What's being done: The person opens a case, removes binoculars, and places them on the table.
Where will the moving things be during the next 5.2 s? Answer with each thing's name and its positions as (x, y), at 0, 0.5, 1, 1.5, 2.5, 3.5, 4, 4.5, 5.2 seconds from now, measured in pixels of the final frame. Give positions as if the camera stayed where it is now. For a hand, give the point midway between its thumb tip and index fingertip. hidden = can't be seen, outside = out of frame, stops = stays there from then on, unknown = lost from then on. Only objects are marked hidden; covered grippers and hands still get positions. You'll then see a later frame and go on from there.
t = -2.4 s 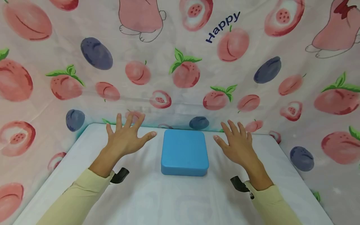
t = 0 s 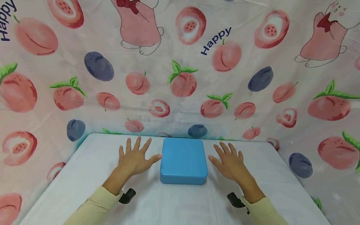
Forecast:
left hand: (156, 147) (160, 151) (163, 155) (168, 154) (164, 163) (164, 164) (165, 164) (165, 163) (157, 161)
right hand: (213, 151) (213, 154) (209, 157) (208, 158) (205, 163) (205, 166) (205, 166) (205, 166) (198, 165)

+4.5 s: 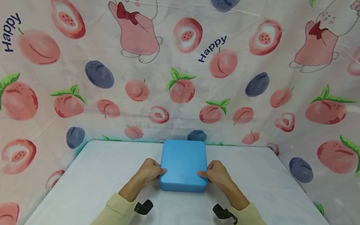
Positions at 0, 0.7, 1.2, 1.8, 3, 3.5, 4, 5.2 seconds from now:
blue square case lid: (184, 162) (176, 160) (165, 159) (149, 161) (129, 164) (124, 166) (120, 168) (119, 173)
left hand: (164, 169) (156, 167) (143, 166) (127, 168) (106, 171) (101, 173) (98, 174) (98, 178)
right hand: (204, 172) (197, 171) (186, 170) (171, 171) (151, 176) (145, 178) (141, 180) (138, 182)

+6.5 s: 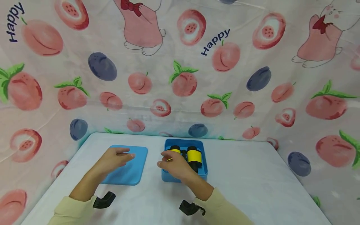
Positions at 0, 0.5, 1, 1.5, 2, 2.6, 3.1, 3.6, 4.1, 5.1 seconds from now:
left hand: (134, 152) (159, 149) (174, 150) (165, 154) (165, 160) stops
right hand: (160, 159) (174, 155) (182, 156) stops

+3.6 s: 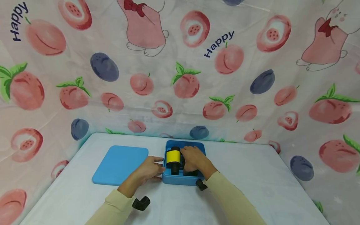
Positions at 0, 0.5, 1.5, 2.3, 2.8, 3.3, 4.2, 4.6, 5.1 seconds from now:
yellow and black binoculars: (183, 159) (183, 159) (183, 159) (183, 161) (183, 159) (184, 158) (189, 154) stops
right hand: (182, 161) (182, 161) (182, 160) (181, 162) (181, 160) (183, 159) (187, 155) stops

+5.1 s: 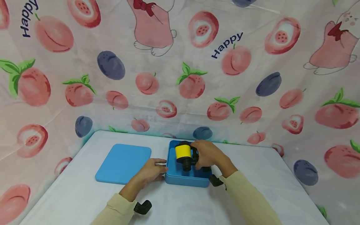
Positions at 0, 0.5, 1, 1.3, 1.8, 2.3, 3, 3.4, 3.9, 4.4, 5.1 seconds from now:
yellow and black binoculars: (195, 155) (195, 154) (201, 153) (204, 152) (210, 151) (215, 151) (223, 151) (226, 151) (230, 151) (234, 152) (238, 153)
right hand: (192, 156) (193, 155) (199, 153) (202, 152) (208, 152) (213, 153) (220, 152) (224, 153) (228, 152) (231, 153) (235, 154)

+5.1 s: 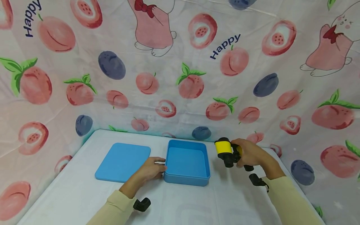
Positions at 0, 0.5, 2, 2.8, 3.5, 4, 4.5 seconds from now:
yellow and black binoculars: (236, 153) (239, 152) (245, 155) (242, 157) (239, 158) (238, 160) (236, 160)
right hand: (233, 154) (236, 154) (242, 158) (240, 160) (237, 160) (236, 162) (234, 162)

